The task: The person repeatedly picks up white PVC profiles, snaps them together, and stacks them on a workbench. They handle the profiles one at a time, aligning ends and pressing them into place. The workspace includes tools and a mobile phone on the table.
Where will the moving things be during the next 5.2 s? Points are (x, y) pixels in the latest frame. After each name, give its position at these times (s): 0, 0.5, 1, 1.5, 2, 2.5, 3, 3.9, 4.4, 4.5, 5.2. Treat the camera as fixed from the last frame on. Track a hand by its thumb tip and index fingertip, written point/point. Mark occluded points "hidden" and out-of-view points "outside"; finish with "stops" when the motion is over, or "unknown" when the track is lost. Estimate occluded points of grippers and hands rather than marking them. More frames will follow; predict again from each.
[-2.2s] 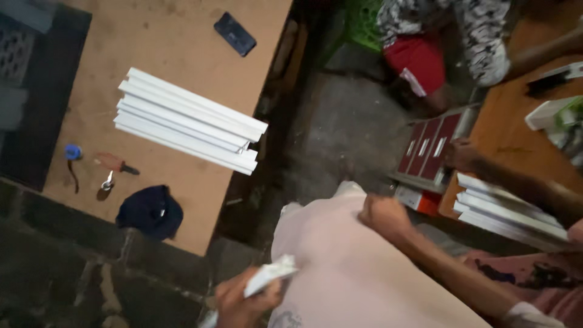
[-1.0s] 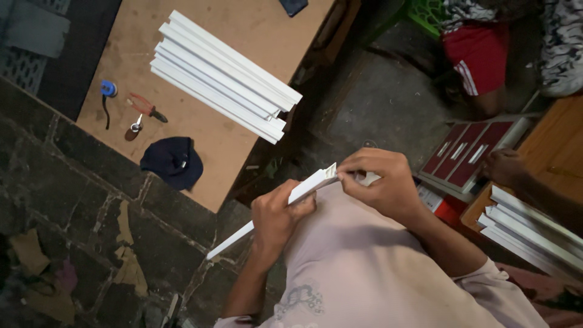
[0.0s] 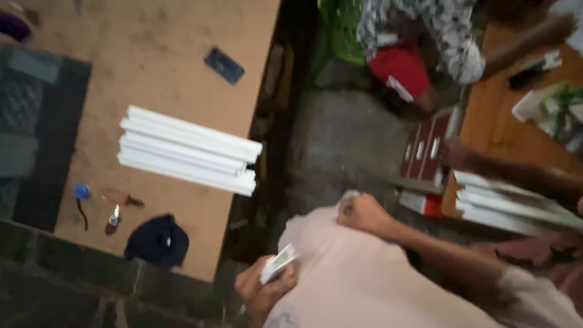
white PVC profile: (269, 275) (279, 232) (283, 234) (297, 218) (269, 207) (309, 204) (327, 177) (339, 189) (385, 162) (381, 159) (349, 178)
left hand: (295, 273)/(289, 275) (308, 215)/(297, 212) (311, 220)/(303, 214) (314, 218)/(312, 211) (331, 182)/(317, 168) (241, 224)/(238, 221) (286, 187)/(264, 161) (305, 191)/(302, 196) (228, 208)/(237, 212) (258, 193)/(256, 190) (320, 175)/(314, 168)
right hand: (342, 217)/(343, 214) (340, 198)/(337, 189) (333, 200)/(331, 197) (346, 190)/(342, 194) (335, 181)/(333, 180) (378, 198)/(381, 186) (323, 175)/(322, 173) (331, 191)/(339, 189) (388, 148)/(377, 153) (389, 151)/(376, 153) (351, 175)/(345, 175)

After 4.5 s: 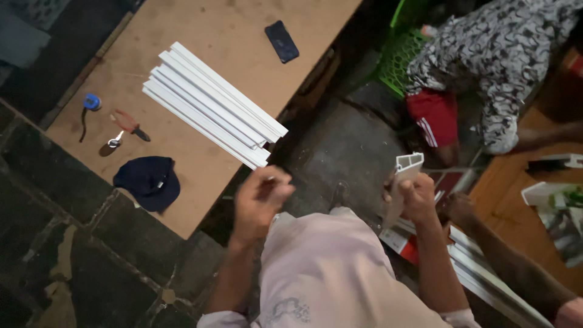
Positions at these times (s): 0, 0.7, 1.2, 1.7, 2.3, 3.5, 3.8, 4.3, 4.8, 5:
white PVC profile: (401, 190) (373, 199) (368, 197) (387, 211) (390, 223) (240, 128) (231, 129) (232, 108) stops
left hand: (286, 187)/(283, 184) (355, 188)/(352, 179) (330, 191)/(333, 190) (314, 191)/(316, 193) (292, 185)/(293, 188) (277, 176)/(282, 173) (263, 189)/(268, 191) (269, 190)/(270, 189) (323, 190)/(325, 194) (330, 191)/(333, 195)
right hand: (408, 185)/(391, 183) (369, 197)/(358, 195) (349, 194)/(351, 195) (337, 202)/(351, 200) (326, 198)/(344, 198) (285, 168)/(288, 155) (277, 150)/(273, 131) (369, 204)/(386, 197) (440, 237)/(458, 240) (451, 226)/(465, 229)

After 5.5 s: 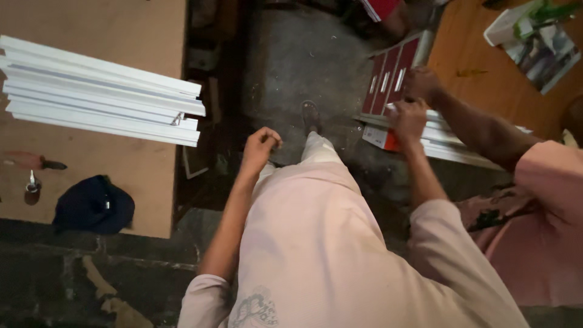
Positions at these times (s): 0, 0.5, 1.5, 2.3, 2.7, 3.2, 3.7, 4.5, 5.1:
white PVC profile: (451, 126) (275, 140) (208, 256) (207, 234) (214, 232) (222, 234) (226, 249) (225, 243) (198, 192)
left hand: (275, 137)/(279, 139) (298, 137)/(291, 118) (252, 243)/(251, 227) (243, 210)/(238, 202) (255, 205)/(246, 190) (268, 212)/(259, 204) (282, 245)/(274, 233) (282, 237)/(275, 225) (229, 168)/(225, 151)
right hand: (391, 106)/(394, 103) (271, 126)/(274, 123) (269, 218)/(290, 214) (257, 191)/(258, 182) (263, 195)/(272, 170) (278, 195)/(303, 176) (312, 226)/(329, 194) (345, 192)/(373, 179) (270, 140)/(278, 124)

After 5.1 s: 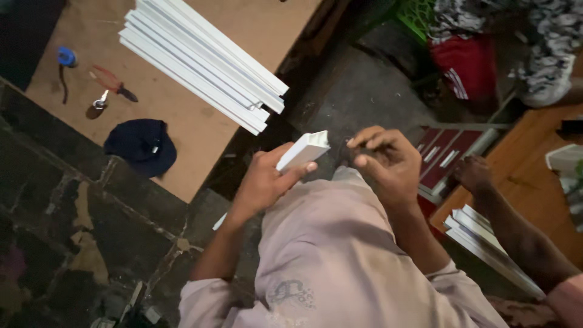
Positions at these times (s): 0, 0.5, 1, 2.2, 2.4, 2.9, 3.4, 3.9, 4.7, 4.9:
white PVC profile: (273, 175) (290, 182) (267, 197) (260, 205) (254, 181) (290, 172) (356, 192) (337, 188) (358, 198) (354, 196)
left hand: (313, 166)/(310, 151) (331, 174)/(324, 161) (315, 190)/(306, 185) (301, 180)/(296, 172) (285, 186)/(285, 174) (247, 175)/(238, 161) (276, 135)/(274, 133) (303, 164)/(293, 165) (326, 177)/(320, 176) (323, 170)/(316, 176)
right hand: (357, 159)/(370, 149) (339, 158)/(358, 150) (339, 180)/(363, 183) (318, 200)/(324, 182) (322, 193)/(323, 175) (324, 204)/(324, 176) (357, 196)/(340, 193) (340, 193)/(332, 192) (370, 209)/(348, 206) (363, 209)/(344, 204)

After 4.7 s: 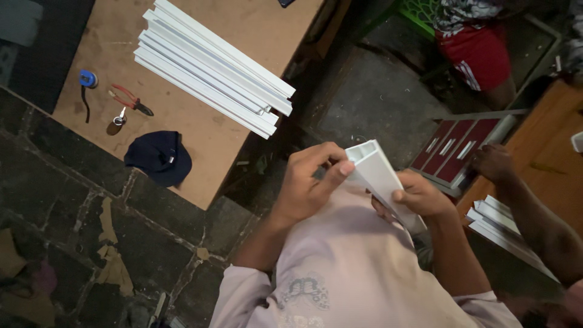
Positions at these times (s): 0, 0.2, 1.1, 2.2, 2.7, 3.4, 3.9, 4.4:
white PVC profile: (384, 184) (380, 183) (348, 131) (224, 67) stops
white PVC profile: hidden hidden hidden hidden hidden (472, 185) (340, 147) (361, 154)
left hand: (350, 165)/(343, 165) (346, 158)/(339, 166) (243, 125)/(256, 129) (274, 135)/(263, 132) (328, 139)/(330, 145) (359, 153)/(358, 151) (349, 161)/(343, 144) (341, 174)/(319, 173)
right hand: (397, 196)/(374, 196) (390, 197)/(369, 194) (363, 159)/(375, 157) (320, 96)/(319, 76) (462, 193)/(471, 187) (403, 166)/(403, 154) (361, 179)/(350, 149) (350, 158)/(342, 143)

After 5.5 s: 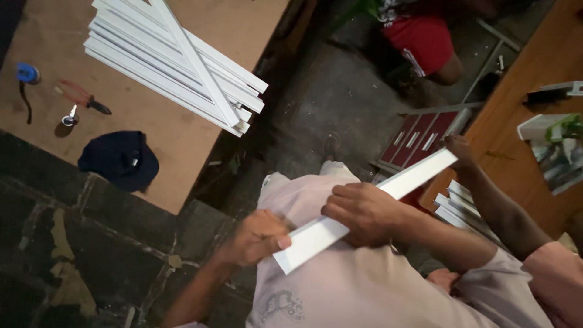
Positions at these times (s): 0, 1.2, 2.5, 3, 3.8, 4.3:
white PVC profile: (366, 210) (406, 180) (378, 189) (374, 188) (383, 170) (344, 96)
left hand: (286, 241)/(266, 246) (309, 178)/(304, 174) (257, 207)/(242, 212) (257, 209)/(245, 211) (305, 168)/(304, 176) (349, 84)/(346, 77)
right hand: (342, 231)/(332, 215) (356, 190)/(354, 173) (335, 205)/(333, 193) (331, 209)/(329, 197) (347, 188)/(338, 175) (357, 165)/(347, 159)

